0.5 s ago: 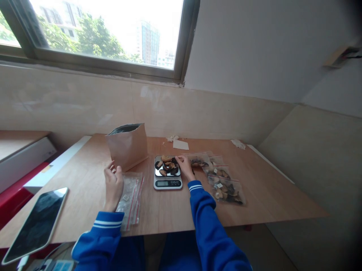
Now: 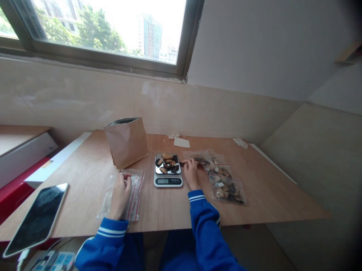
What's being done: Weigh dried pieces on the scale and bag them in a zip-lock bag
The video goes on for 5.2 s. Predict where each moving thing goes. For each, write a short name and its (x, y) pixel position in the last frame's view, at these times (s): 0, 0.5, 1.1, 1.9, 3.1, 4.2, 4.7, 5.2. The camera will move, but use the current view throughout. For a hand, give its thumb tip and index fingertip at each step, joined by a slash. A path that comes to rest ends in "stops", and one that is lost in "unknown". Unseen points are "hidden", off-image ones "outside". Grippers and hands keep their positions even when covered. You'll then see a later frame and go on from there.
curled dark dried piece: hidden hidden (175, 169) (178, 172) (186, 174) hidden (189, 176) (189, 176)
left hand: (130, 178)/(131, 177) (135, 183)/(135, 188) stops
right hand: (187, 164)/(182, 164) (190, 169)/(185, 169) (191, 170)/(185, 170) (175, 172)/(177, 170) (190, 171)/(191, 170) (183, 167)/(183, 169) (188, 168)/(187, 169) (184, 172)/(182, 172)

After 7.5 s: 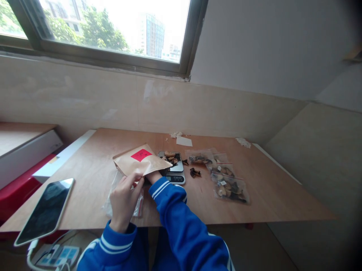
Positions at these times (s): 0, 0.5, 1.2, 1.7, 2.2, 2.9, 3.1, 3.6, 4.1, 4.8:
brown paper pouch: (140, 161) (141, 161) (143, 158) (145, 148) (140, 143) (137, 137) stops
clear zip-lock bag: (122, 197) (122, 197) (122, 197) (122, 197) (122, 197) (122, 197) (122, 197) (129, 188) (132, 183) (148, 169)
small tan dried piece: hidden hidden (151, 172) (183, 160) (177, 166) stops
left hand: (141, 177)/(141, 177) (142, 178)/(142, 177) (140, 169)/(140, 168) (136, 143)/(130, 140) (132, 144)/(121, 139) (141, 182)/(138, 188) (144, 188)/(138, 193) (141, 191)/(138, 195) (143, 181)/(139, 188) (141, 172)/(140, 178)

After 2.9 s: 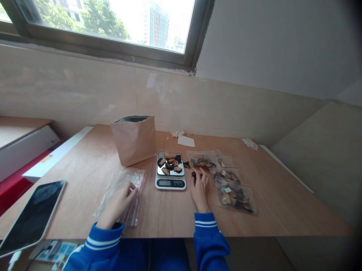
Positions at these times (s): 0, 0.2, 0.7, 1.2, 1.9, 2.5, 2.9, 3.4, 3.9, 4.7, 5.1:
clear zip-lock bag: (123, 196) (123, 196) (123, 196) (126, 192) (142, 180) (140, 175) (145, 174) (144, 171) (142, 172) (139, 175) (140, 176)
left hand: (138, 187)/(135, 192) (141, 193)/(135, 198) (138, 196)/(135, 200) (139, 186)/(135, 193) (137, 178)/(136, 184) (141, 162)/(140, 171) (143, 165)/(144, 169) (143, 164)/(144, 169) (143, 163)/(144, 168) (140, 166)/(142, 171) (141, 166)/(142, 171)
right hand: (195, 178)/(193, 169) (194, 178)/(191, 168) (189, 173)/(187, 167) (195, 173)/(194, 173) (158, 180)/(159, 179) (180, 172)/(178, 170) (180, 170)/(178, 168) (153, 215)/(149, 207) (159, 193)/(156, 190) (168, 174)/(162, 172) (164, 158)/(161, 155)

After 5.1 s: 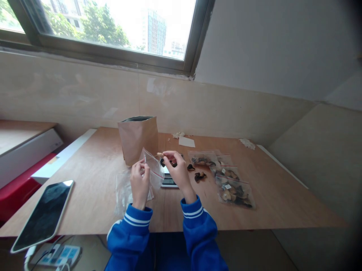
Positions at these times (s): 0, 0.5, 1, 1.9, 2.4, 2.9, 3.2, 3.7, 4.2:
clear zip-lock bag: (151, 169) (149, 170) (150, 170) (152, 171) (153, 171) (148, 173) (146, 176) stops
bunch of brown dried pieces: (169, 161) (169, 161) (172, 160) (177, 160) (176, 159) (144, 159) (141, 168) (144, 170) (144, 170)
left hand: (147, 164)/(148, 170) (144, 165)/(145, 171) (144, 166)/(145, 171) (146, 167)/(147, 172) (147, 167)/(148, 171) (140, 168)/(142, 170) (136, 169)/(139, 174) stops
right hand: (168, 156)/(165, 154) (164, 164)/(161, 161) (159, 153)/(158, 156) (176, 161)/(177, 155) (179, 154)/(180, 160) (142, 149)/(146, 153) (141, 150)/(143, 155) (162, 149)/(158, 150) (173, 162)/(170, 156)

